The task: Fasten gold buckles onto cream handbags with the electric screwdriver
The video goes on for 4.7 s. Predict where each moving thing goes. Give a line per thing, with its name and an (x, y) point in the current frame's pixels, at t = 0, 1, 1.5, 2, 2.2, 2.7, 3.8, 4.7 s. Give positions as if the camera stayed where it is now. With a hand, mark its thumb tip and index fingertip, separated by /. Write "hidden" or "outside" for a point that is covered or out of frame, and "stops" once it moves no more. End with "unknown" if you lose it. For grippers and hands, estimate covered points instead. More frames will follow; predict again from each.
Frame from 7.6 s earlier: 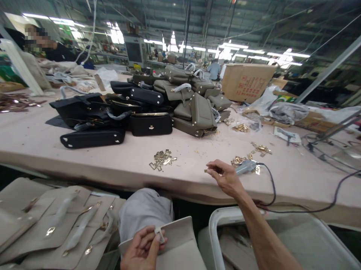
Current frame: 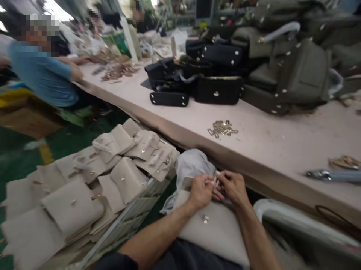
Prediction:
cream handbag: (209, 227) (208, 223) (207, 221) (205, 219) (206, 219) (211, 226) (209, 232) (210, 232)
gold buckle plate: hidden hidden hidden hidden (227, 131) (228, 133) (214, 179) (214, 181)
left hand: (222, 180)/(221, 183) (225, 185)/(221, 185) (219, 179)/(216, 181) (216, 178)/(214, 180) (217, 178)/(215, 179) (217, 178)/(217, 179) (217, 182)/(222, 182) (217, 183)/(222, 178)
right hand: (215, 167)/(216, 175) (219, 175)/(221, 184) (233, 144)/(233, 142) (231, 134)/(225, 130) (232, 134)/(225, 133) (229, 137)/(228, 132) (214, 174)/(214, 173) (216, 178)/(215, 173)

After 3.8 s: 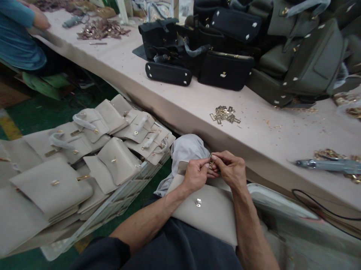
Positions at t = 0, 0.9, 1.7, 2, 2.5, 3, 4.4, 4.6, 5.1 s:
right hand: (213, 157)/(212, 156) (214, 160)/(213, 156) (215, 162)/(213, 158) (215, 161)/(213, 158) (215, 162)/(212, 158) (213, 161)/(215, 157) (215, 164)/(213, 159) (217, 163)/(214, 158) (216, 167)/(211, 164)

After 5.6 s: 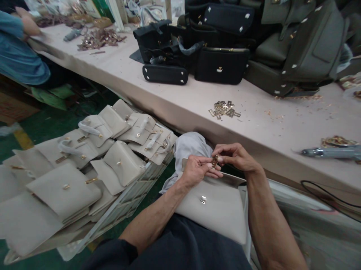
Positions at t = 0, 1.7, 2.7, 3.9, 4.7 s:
cream handbag: (210, 205) (219, 181) (222, 180) stops
gold buckle plate: (215, 161) (217, 152) stops
grey electric screwdriver: (335, 153) (357, 141) (355, 124) (349, 124) (350, 125)
left hand: (218, 165)/(220, 165) (224, 152)/(219, 154) (222, 152)/(216, 153) stops
right hand: (220, 160)/(214, 157) (335, 138)/(349, 146) (354, 117)/(352, 123) (342, 119)/(345, 126) (346, 119)/(346, 125)

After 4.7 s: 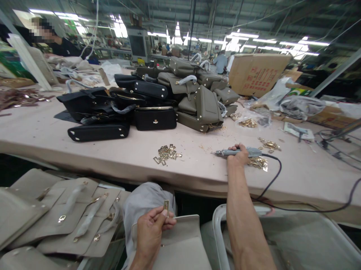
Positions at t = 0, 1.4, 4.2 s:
cream handbag: (178, 248) outside (171, 268)
gold buckle plate: (166, 206) (166, 214) (167, 207)
grey electric screwdriver: (239, 152) (197, 196) hidden
left hand: (170, 208)/(168, 208) (169, 217)/(170, 218) (170, 211)/(169, 209)
right hand: (239, 144)/(242, 148) (184, 185)/(191, 185) unknown

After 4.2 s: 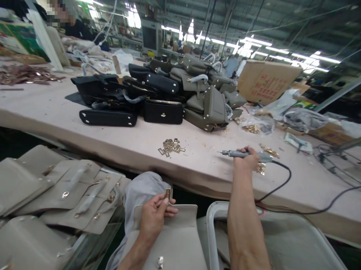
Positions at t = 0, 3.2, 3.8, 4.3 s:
cream handbag: (168, 246) (184, 207) stops
gold buckle plate: (168, 194) (172, 187) stops
left hand: (171, 197)/(170, 196) (176, 188)/(173, 190) stops

